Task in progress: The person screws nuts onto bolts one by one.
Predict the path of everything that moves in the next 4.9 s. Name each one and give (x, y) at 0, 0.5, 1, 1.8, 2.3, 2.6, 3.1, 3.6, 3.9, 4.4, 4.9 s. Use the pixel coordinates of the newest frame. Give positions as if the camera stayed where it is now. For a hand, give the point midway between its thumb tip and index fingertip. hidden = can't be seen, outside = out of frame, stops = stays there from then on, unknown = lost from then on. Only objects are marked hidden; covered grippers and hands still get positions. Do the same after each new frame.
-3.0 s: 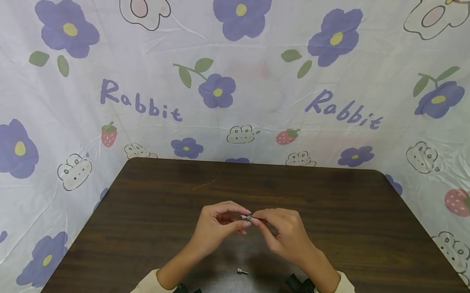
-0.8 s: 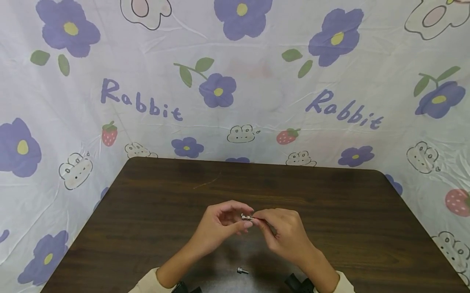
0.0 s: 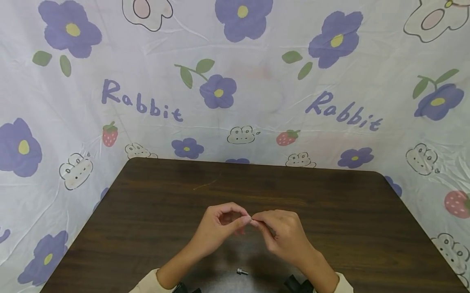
left hand: (251, 212) (252, 209) (251, 211) (250, 215) (252, 212) (252, 212) (251, 212) (249, 202) (252, 211) stops

